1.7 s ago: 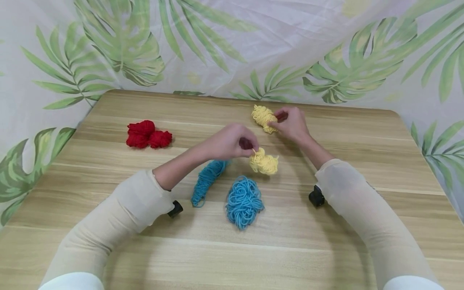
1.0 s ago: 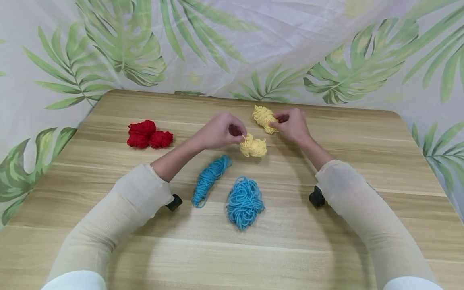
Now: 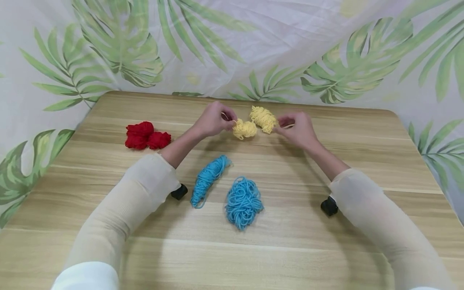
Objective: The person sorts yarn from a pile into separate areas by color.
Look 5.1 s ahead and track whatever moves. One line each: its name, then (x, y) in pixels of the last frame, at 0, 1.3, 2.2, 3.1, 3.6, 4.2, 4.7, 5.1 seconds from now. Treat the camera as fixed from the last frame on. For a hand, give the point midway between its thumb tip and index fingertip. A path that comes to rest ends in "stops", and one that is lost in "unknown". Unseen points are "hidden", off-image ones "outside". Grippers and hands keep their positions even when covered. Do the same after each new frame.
loose round blue yarn bundle: (244, 203) (244, 203) (244, 203) (244, 203) (244, 203) (247, 202) (254, 195) (260, 188)
left hand: (227, 124) (230, 122) (229, 123) (221, 136) (221, 141) (219, 144) stops
right hand: (266, 126) (258, 146) (254, 155) (241, 177) (236, 186) (249, 187) (257, 180) (263, 173)

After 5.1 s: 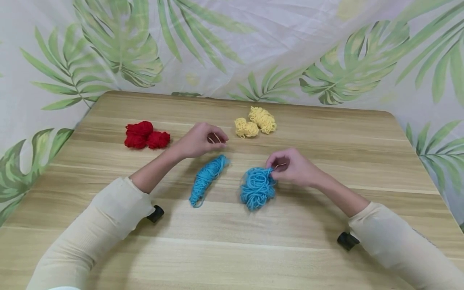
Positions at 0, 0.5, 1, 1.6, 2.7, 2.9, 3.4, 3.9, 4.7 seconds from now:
loose round blue yarn bundle: (258, 188) (267, 177) (282, 167) (295, 157) (321, 144) (327, 143) (338, 144) (343, 147) (345, 146)
left hand: (218, 144) (217, 145) (217, 145) (217, 152) (213, 160) stops
right hand: (261, 173) (272, 164) (288, 155) (301, 149) (329, 138) (334, 138) (345, 140) (349, 144) (349, 146)

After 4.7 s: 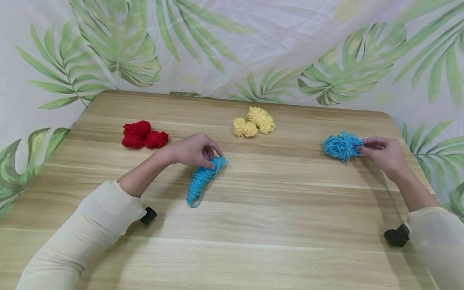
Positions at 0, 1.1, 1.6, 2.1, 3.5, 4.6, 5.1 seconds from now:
long wound blue yarn skein: (203, 178) (219, 171) (229, 168) (238, 166) (259, 162) (278, 162) (287, 162)
left hand: (209, 162) (224, 155) (233, 151) (241, 150) (259, 145) (277, 147) (285, 146)
right hand: (346, 146) (334, 143) stops

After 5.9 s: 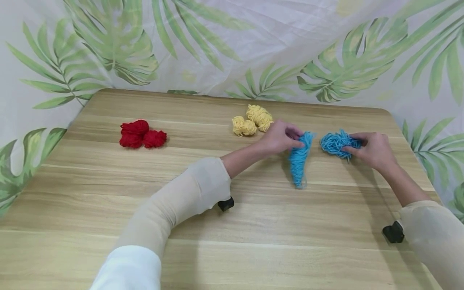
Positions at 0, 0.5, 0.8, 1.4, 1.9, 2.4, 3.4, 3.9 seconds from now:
long wound blue yarn skein: (299, 158) (307, 156) (312, 155) (318, 154) (324, 154) stops
left hand: (294, 141) (300, 140) (304, 138) (306, 138) (308, 137) (310, 142) (303, 144) (276, 141)

